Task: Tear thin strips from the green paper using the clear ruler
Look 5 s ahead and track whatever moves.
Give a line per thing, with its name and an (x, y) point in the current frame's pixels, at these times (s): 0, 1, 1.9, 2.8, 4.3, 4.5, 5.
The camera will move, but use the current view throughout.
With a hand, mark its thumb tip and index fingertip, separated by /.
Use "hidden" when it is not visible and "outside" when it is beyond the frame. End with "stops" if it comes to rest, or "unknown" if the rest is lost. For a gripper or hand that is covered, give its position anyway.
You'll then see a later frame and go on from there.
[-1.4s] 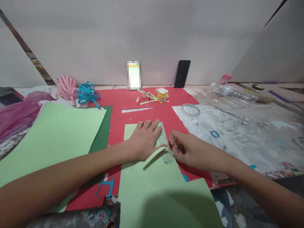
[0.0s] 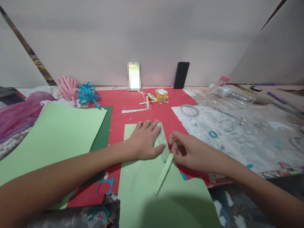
clear plastic ruler: (164, 142) (165, 156) (166, 154) (166, 153) stops
thin green paper strip: (165, 172) (160, 140) (157, 148) (151, 138) (161, 172) (172, 173) (180, 182)
notched light green paper sheet: (154, 182) (162, 181) (158, 176) (157, 179) stops
left hand: (166, 145)/(161, 130) (167, 159)/(163, 134) (168, 158)/(163, 135) (168, 157)/(164, 135) (166, 157)/(164, 135) (166, 158)/(164, 136) (169, 158)/(164, 135)
right hand: (177, 156)/(174, 149) (171, 141)/(170, 137) (171, 143)/(169, 137) (167, 143)/(168, 133) (173, 154)/(169, 144) (174, 155)/(169, 146) (177, 156)/(169, 146)

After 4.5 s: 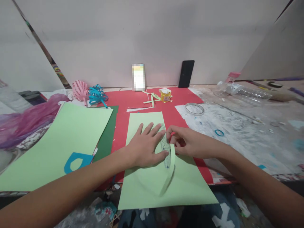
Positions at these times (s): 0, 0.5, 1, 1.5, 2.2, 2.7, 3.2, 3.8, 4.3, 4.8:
clear plastic ruler: (166, 146) (167, 147) (162, 157) (168, 162) (169, 162) (170, 162) (171, 163) (168, 162) (159, 161) hidden
thin green paper strip: (172, 168) (180, 177) (177, 169) (174, 166) (172, 163) (175, 165) (188, 163) (202, 137) (178, 114) (165, 101)
left hand: (168, 153)/(166, 133) (170, 153)/(167, 132) (159, 170)/(166, 151) (169, 166)/(169, 161) (167, 166)/(166, 164) (167, 166)/(166, 164) (168, 166)/(171, 164) (168, 167)/(172, 163) (171, 108)/(173, 97) (160, 101)/(160, 105)
right hand: (175, 150)/(171, 142) (178, 151)/(170, 141) (176, 150)/(169, 141) (178, 150)/(170, 141) (178, 148)/(171, 142) (177, 150)/(169, 145) (182, 154)/(172, 153) (183, 127)/(182, 125) (167, 98)/(172, 98) unknown

